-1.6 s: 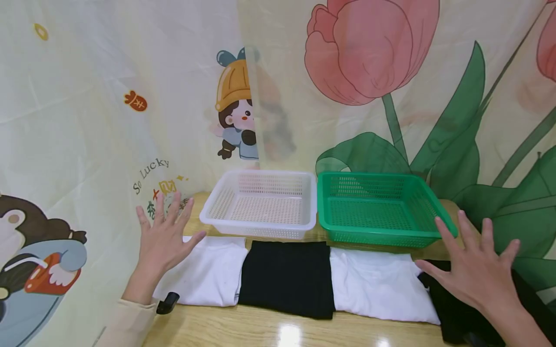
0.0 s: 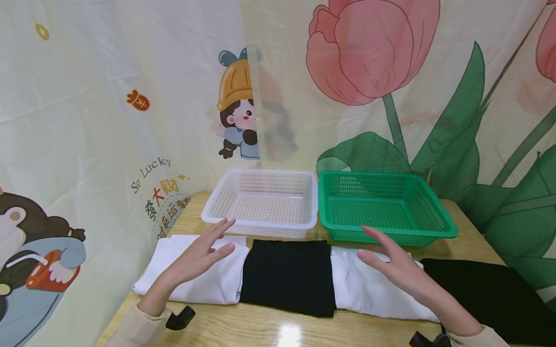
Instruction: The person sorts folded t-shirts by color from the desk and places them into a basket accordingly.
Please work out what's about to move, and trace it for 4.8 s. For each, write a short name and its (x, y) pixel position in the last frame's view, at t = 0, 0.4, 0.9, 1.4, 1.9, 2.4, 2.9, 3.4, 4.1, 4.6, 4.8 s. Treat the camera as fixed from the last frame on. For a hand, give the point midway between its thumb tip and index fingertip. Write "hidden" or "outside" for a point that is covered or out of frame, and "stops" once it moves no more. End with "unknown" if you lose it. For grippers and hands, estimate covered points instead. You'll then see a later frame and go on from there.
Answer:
folded black t-shirt: (288, 276) (288, 276) (288, 276) (288, 276) (288, 276) (288, 276) (283, 273) (282, 273) (281, 274) (272, 259) (268, 248)
left hand: (231, 233) (239, 238) (242, 242) (246, 243) (249, 241) (249, 241) (254, 250) (256, 254) (258, 258) (242, 237) (235, 225)
right hand: (359, 240) (344, 248) (335, 254) (326, 253) (325, 251) (321, 251) (312, 256) (307, 259) (301, 264) (299, 248) (296, 237)

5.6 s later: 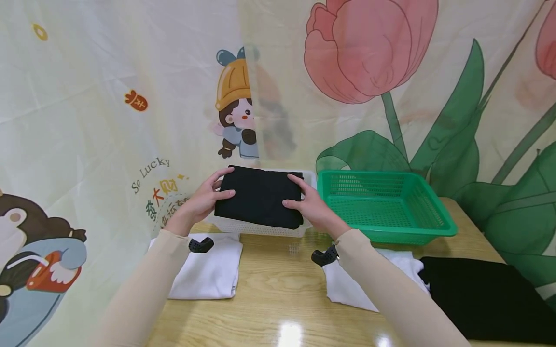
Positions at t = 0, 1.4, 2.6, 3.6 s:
left hand: (231, 180) (239, 185) (240, 195) (238, 190)
right hand: (283, 188) (281, 189) (276, 197) (273, 190)

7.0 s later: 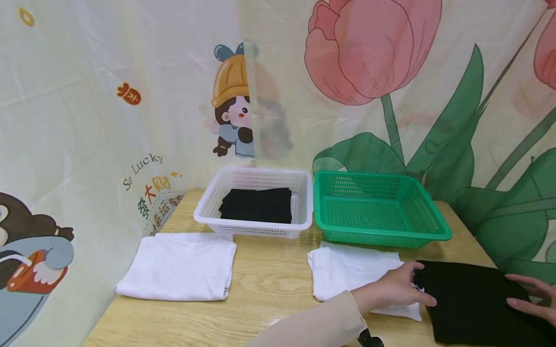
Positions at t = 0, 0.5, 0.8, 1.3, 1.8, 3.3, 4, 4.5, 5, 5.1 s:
folded black t-shirt: (480, 303) (478, 303) (478, 306) (479, 307) (478, 299) (343, 242) (292, 208) (267, 197) (256, 193) (255, 195)
left hand: (431, 286) (440, 289) (442, 291) (443, 292) (438, 277) (315, 222) (267, 193) (245, 183) (234, 183) (234, 183)

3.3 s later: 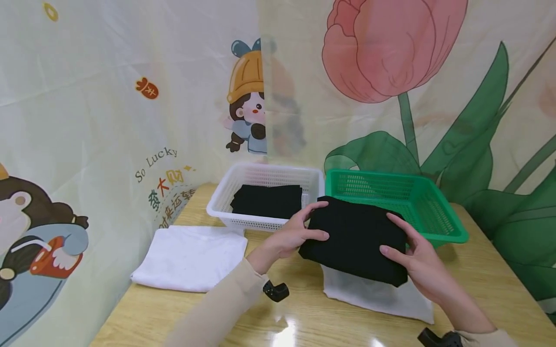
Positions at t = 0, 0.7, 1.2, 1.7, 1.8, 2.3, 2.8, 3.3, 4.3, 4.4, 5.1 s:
folded black t-shirt: (355, 240) (305, 204) (280, 193) (268, 189) (268, 191) (267, 194) (268, 195) (268, 197) stops
left hand: (328, 219) (280, 190) (258, 179) (247, 178) (247, 179) (247, 183) (248, 186) (248, 189) stops
right hand: (384, 229) (331, 200) (303, 185) (287, 182) (286, 183) (284, 187) (284, 188) (284, 194) (286, 196) (286, 196) (287, 191)

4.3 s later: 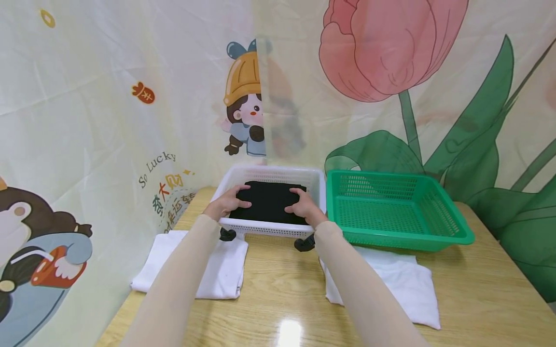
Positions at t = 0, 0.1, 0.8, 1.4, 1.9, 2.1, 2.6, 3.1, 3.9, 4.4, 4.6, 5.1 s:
folded white t-shirt: (381, 282) (381, 282) (381, 282) (381, 282) (381, 282) (381, 282) (381, 282) (381, 282) (378, 284) (381, 284) (384, 284) (394, 282)
left hand: (248, 196) (248, 196) (247, 194) (251, 184) (276, 200) (290, 221) (313, 255) (330, 263) (339, 266) (347, 271) (348, 272) (358, 266)
right hand: (286, 199) (286, 199) (287, 193) (294, 182) (346, 190) (377, 210) (430, 262) (432, 278) (413, 280) (411, 280) (412, 280) (427, 277)

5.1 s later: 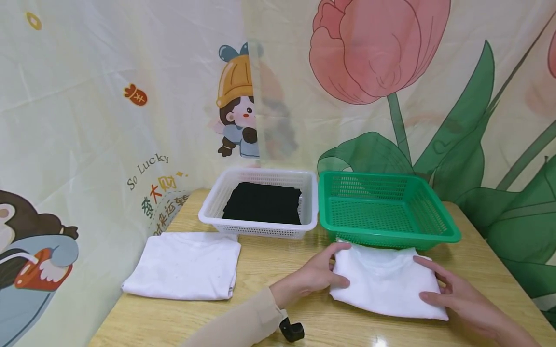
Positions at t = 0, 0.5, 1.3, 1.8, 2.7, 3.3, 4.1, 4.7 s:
folded white t-shirt: (385, 280) (408, 272) (406, 224) (392, 203) (381, 206) (379, 208) (378, 213) (378, 216)
left hand: (349, 265) (366, 252) (368, 208) (356, 194) (350, 198) stops
right hand: (417, 275) (444, 261) (441, 216) (419, 194) (402, 198) (401, 203) stops

